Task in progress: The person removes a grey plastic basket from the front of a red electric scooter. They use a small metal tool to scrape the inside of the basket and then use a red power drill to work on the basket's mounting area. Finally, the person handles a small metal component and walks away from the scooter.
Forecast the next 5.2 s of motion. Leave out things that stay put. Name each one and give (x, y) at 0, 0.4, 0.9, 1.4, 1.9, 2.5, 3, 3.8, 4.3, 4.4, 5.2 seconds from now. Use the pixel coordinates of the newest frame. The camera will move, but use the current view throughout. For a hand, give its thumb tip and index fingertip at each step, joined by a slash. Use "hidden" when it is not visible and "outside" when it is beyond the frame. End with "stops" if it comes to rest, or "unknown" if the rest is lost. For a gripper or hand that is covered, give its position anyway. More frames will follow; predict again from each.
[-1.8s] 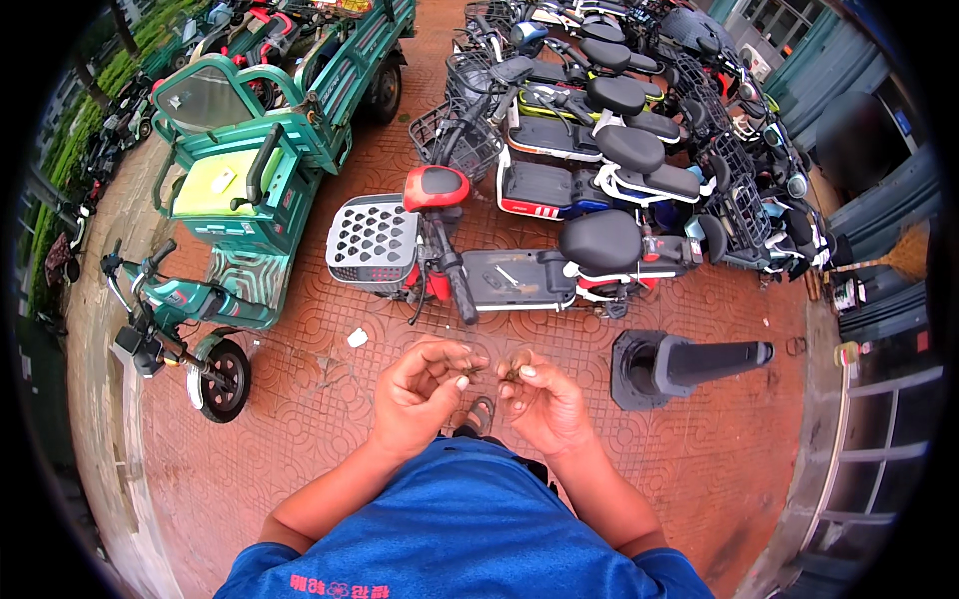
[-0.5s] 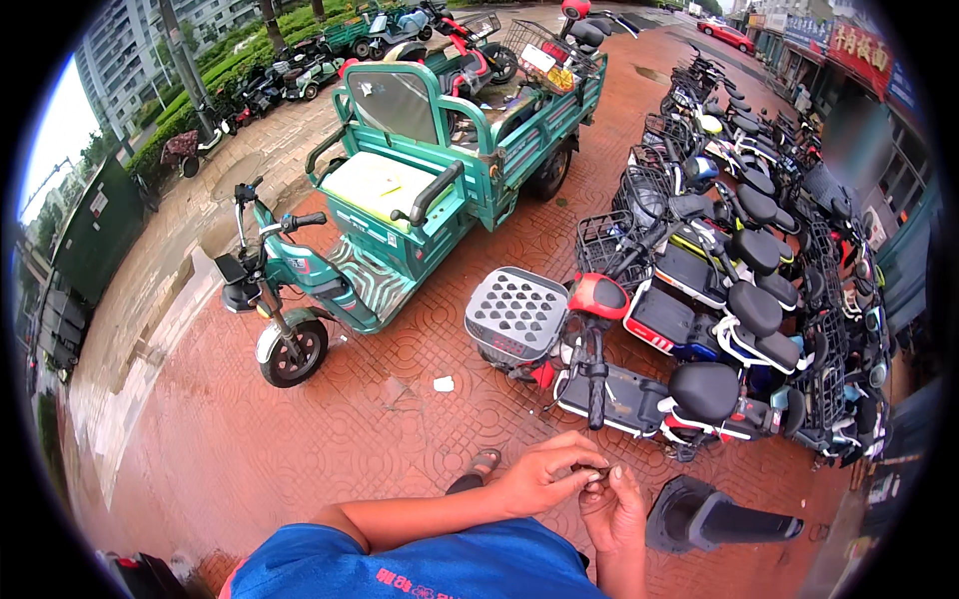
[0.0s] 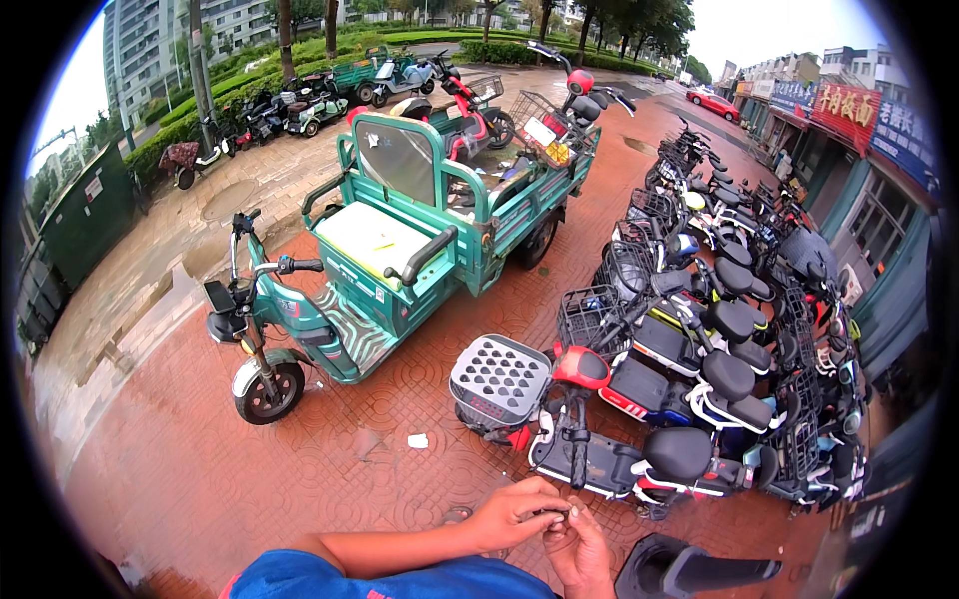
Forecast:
small metal component: (563, 514) (547, 509) (534, 502) (546, 527) (544, 546) (552, 531) (539, 492) (606, 492) (621, 496) stops
left hand: (554, 520)/(565, 507) (539, 508)/(546, 500) (528, 505)/(529, 498) (540, 527)/(549, 518) (534, 547)/(538, 538) (554, 532)/(546, 522) (532, 493)/(533, 488) (605, 493)/(602, 486) (618, 499)/(617, 495) stops
right hand: (578, 512)/(569, 508) (552, 511)/(547, 508) (540, 509)/(533, 503) (550, 530)/(545, 521) (550, 552)/(543, 543) (556, 528)/(551, 519) (540, 493)/(529, 495) (613, 495)/(600, 501) (630, 500)/(618, 503) (633, 500)/(621, 502) (624, 492)/(616, 495)

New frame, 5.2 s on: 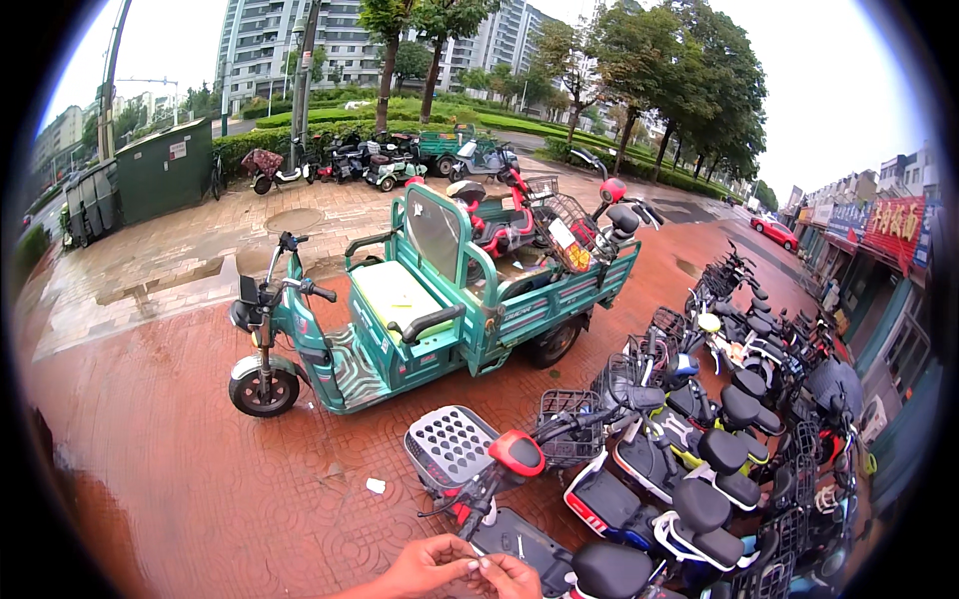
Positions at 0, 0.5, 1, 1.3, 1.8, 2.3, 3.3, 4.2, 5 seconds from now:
small metal component: (478, 559) (432, 528) (418, 514) (407, 511) (419, 486) (434, 494) (520, 590) hidden hidden
left hand: (473, 563)/(474, 556) (425, 525)/(425, 524) (411, 512)/(416, 511) (401, 507)/(409, 505) (404, 490)/(414, 462) (418, 499)/(429, 473) (493, 538)/(504, 527) (472, 526)/(486, 524) (472, 527)/(490, 524)
right hand: (484, 563)/(476, 563) (434, 534)/(426, 535) (416, 520)/(405, 523) (412, 515)/(402, 515) (427, 492)/(422, 486) (441, 502)/(433, 490) (529, 588)/(524, 590) (511, 594)/(508, 593) outside

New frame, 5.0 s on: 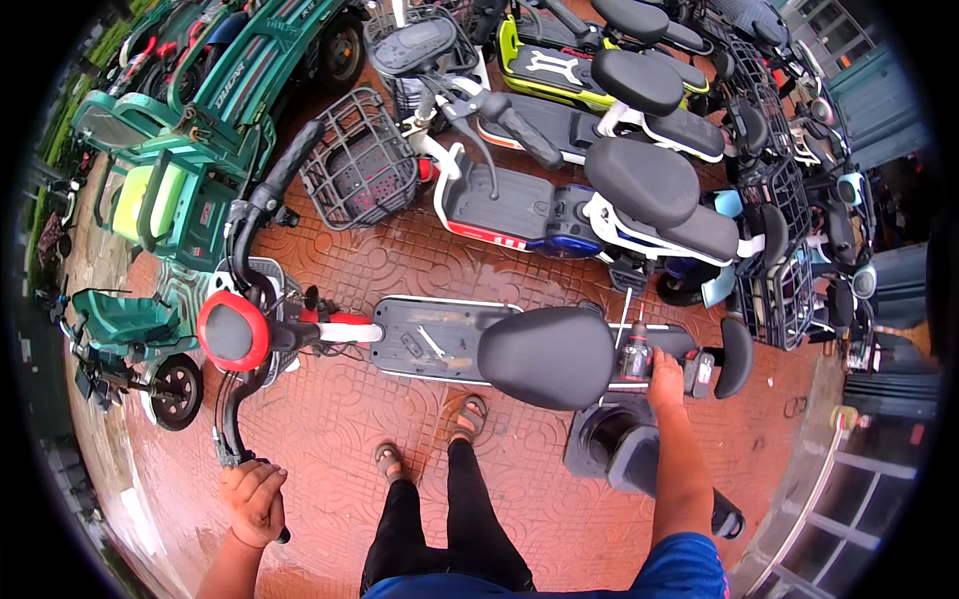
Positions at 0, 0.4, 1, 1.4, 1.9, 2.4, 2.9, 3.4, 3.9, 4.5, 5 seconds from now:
red and black cordless drill: (644, 359) (621, 441) (377, 498) (266, 448) (151, 461) (124, 432) (105, 393) (108, 333) (109, 265) (125, 172) (152, 102)
left hand: (274, 489)/(282, 477) (302, 476)/(304, 460) (304, 596)/(301, 591) (309, 590)/(311, 585) (271, 578)/(279, 576) (151, 528)/(154, 527) (141, 479)/(144, 480) (78, 369)/(80, 369) (85, 327)/(87, 327) (95, 166)/(97, 165) (120, 140)/(121, 142)
right hand: (657, 377)/(659, 348) (616, 464)/(624, 454) (389, 513)/(395, 497) (283, 467)/(287, 451) (153, 464)/(154, 454) (127, 441)/(131, 434) (107, 401)/(111, 395) (106, 341)/(114, 339) (106, 275)/(113, 275) (121, 181)/(126, 182) (146, 109)/(152, 110)

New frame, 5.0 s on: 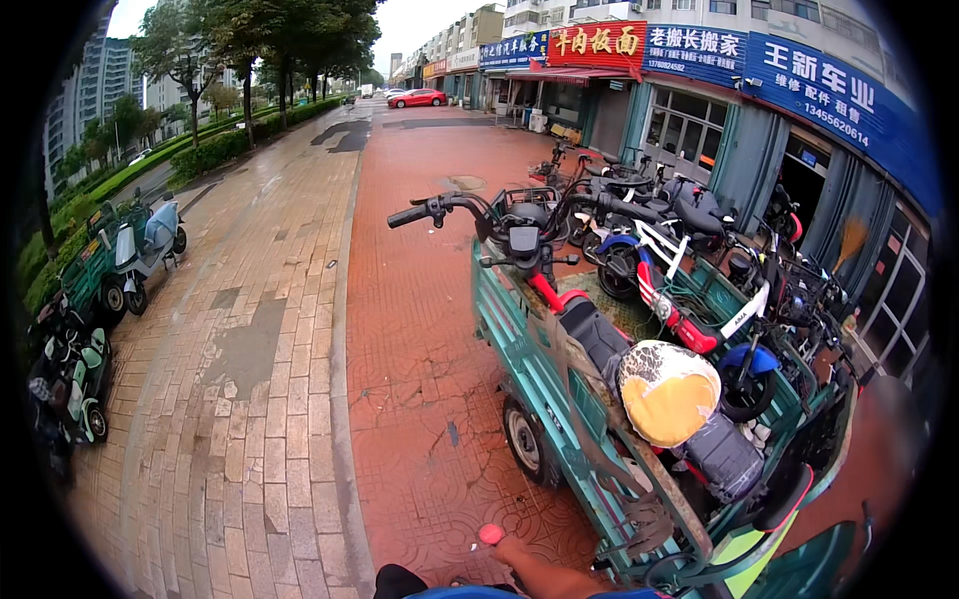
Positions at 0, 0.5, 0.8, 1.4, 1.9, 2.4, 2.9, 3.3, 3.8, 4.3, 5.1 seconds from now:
red and black cordless drill: (491, 535) (451, 439) (440, 410) (412, 315) (430, 243) (448, 208) (464, 193) (464, 194) (458, 202) (457, 198) (507, 231)
black wire basket lid: (527, 205) (527, 205) (527, 205) (527, 205) (527, 205) (527, 205) (520, 211) (520, 203) (516, 177) (509, 187) (524, 183)
left hand: outside (297, 391)/(293, 389) (354, 241)/(356, 234) (328, 322)/(328, 323) (440, 206)/(448, 205) (513, 199)/(527, 199) (519, 199)/(535, 207) (518, 195)/(530, 201) (526, 171)/(532, 168) (518, 191)/(521, 164) (510, 201)/(523, 211)
right hand: (486, 552)/(496, 547) (439, 450)/(451, 452) (430, 422)/(438, 426) (400, 317)/(410, 327) (416, 239)/(421, 251) (438, 208)/(451, 212) (455, 192)/(468, 195) (456, 189)/(466, 196) (452, 198)/(456, 202) (457, 196)/(457, 198) (496, 228)/(502, 228)

